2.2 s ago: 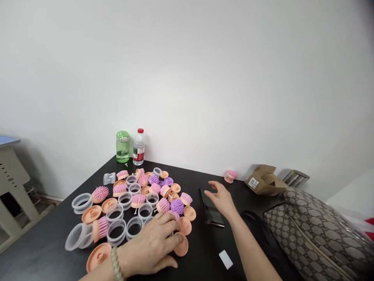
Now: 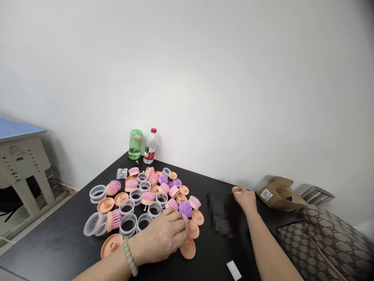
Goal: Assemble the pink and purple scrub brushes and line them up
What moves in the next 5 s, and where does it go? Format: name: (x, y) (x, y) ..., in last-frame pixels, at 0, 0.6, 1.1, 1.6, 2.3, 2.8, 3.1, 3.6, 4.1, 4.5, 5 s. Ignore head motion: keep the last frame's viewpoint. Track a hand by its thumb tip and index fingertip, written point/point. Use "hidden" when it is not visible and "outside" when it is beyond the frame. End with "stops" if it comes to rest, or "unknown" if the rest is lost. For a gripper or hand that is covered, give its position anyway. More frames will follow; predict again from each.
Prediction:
pink scrub brush head: (220, 202) (191, 229) (197, 229) (195, 233) (195, 231) (195, 245) (194, 251) outside (190, 259) (190, 250) (191, 250)
clear plastic brush cup: hidden (179, 225) (183, 230) (179, 230) (181, 229) (180, 236) (177, 248) (167, 218) (172, 254) (176, 230) (180, 227)
orange brush lid: hidden hidden hidden (173, 230) (174, 231) (172, 233) (168, 247) (164, 233) (161, 266) (176, 237) (190, 233)
clear plastic brush cup: hidden (181, 254) (181, 254) (181, 254) (181, 254) (181, 254) (181, 254) (181, 254) (177, 226) hidden hidden
left hand: (184, 235)/(187, 238) (189, 239)/(188, 214) (187, 241)/(186, 224) (187, 240)/(181, 223) (188, 242)/(184, 225) (186, 256)/(179, 230) (186, 236)/(180, 233) (160, 229)/(176, 216) outside/(181, 260) (181, 257)/(186, 226) (187, 245)/(184, 218)

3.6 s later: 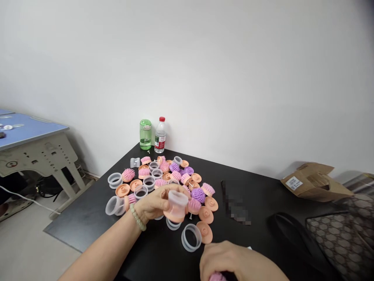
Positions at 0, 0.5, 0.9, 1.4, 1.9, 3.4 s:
pink scrub brush head: (217, 277) (204, 241) (203, 233) stops
clear plastic brush cup: (178, 202) (185, 236) (188, 213) (193, 212) (195, 217) (170, 223)
orange brush lid: (174, 215) (174, 245) (188, 220) (203, 217) (204, 225) (187, 227)
clear plastic brush cup: (191, 237) (189, 210) hidden hidden hidden (190, 205)
left hand: (170, 212)/(187, 201) (185, 265)/(194, 241) (194, 238)/(198, 211) (199, 228)/(196, 203) (200, 221)/(189, 209) (155, 227)/(155, 203)
right hand: outside/(197, 278) (203, 255)/(187, 231) (201, 242)/(192, 227) (200, 233)/(200, 203) (204, 225)/(201, 213) (198, 228)/(194, 218)

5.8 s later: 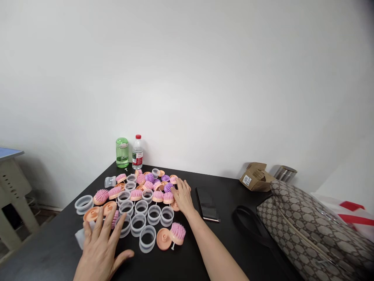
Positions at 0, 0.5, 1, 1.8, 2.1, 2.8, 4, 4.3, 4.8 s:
left hand: (130, 241)/(127, 214) (131, 244)/(126, 215) (130, 246)/(128, 220) (118, 244)/(122, 235) (118, 244)/(122, 234) (119, 244)/(123, 235) (117, 252)/(111, 273) (117, 249)/(110, 272) (117, 250)/(111, 270)
right hand: (171, 187)/(174, 179) (172, 195)/(171, 182) (161, 255)/(164, 210) (162, 261)/(157, 229) (167, 248)/(163, 222) (181, 223)/(180, 231) (182, 230)/(183, 233) (185, 220)/(186, 227) (186, 220)/(183, 226)

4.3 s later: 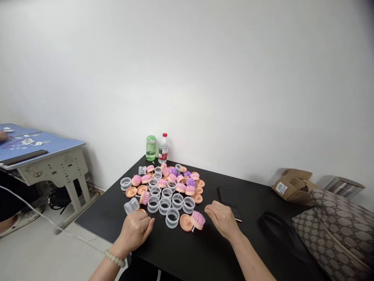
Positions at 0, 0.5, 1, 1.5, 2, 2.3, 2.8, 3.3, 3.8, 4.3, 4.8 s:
clear plastic brush cup: (131, 206) (131, 206) (131, 206) (131, 206) (132, 207) (135, 202) (193, 191) (194, 198) (186, 192) (178, 185) (189, 201)
left hand: (151, 217)/(146, 231) (151, 217)/(146, 231) (152, 219)/(147, 233) (145, 220)/(145, 233) (134, 210)/(132, 200) (135, 206)/(137, 196) (187, 192)/(194, 185) (196, 205)/(190, 191) (190, 198)/(185, 182) (178, 192)/(178, 175) (182, 207)/(195, 197)
right hand: (207, 208)/(206, 215) (207, 208)/(204, 214) (210, 206)/(204, 210) (203, 213)/(196, 210) (204, 214)/(196, 208) (205, 210)/(197, 206) (197, 198)/(197, 183) (198, 204)/(198, 193) (201, 202)/(198, 193) (203, 201)/(201, 204) (199, 203)/(197, 197)

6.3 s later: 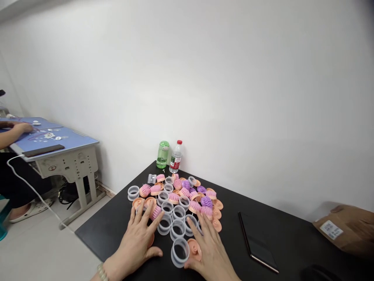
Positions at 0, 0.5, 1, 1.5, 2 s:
pink scrub brush head: hidden (200, 239) (199, 232) (199, 229) (199, 229)
clear plastic brush cup: (133, 193) (133, 193) (141, 186) (147, 180) (148, 181)
left hand: (160, 248)/(164, 212) (148, 209)/(146, 185) (154, 184)/(152, 176) (151, 179)/(151, 171) (142, 222)/(145, 198)
right hand: (187, 262)/(187, 218) (189, 244)/(192, 211) (197, 240)/(198, 206) (194, 230)/(200, 204) (247, 248)/(268, 236)

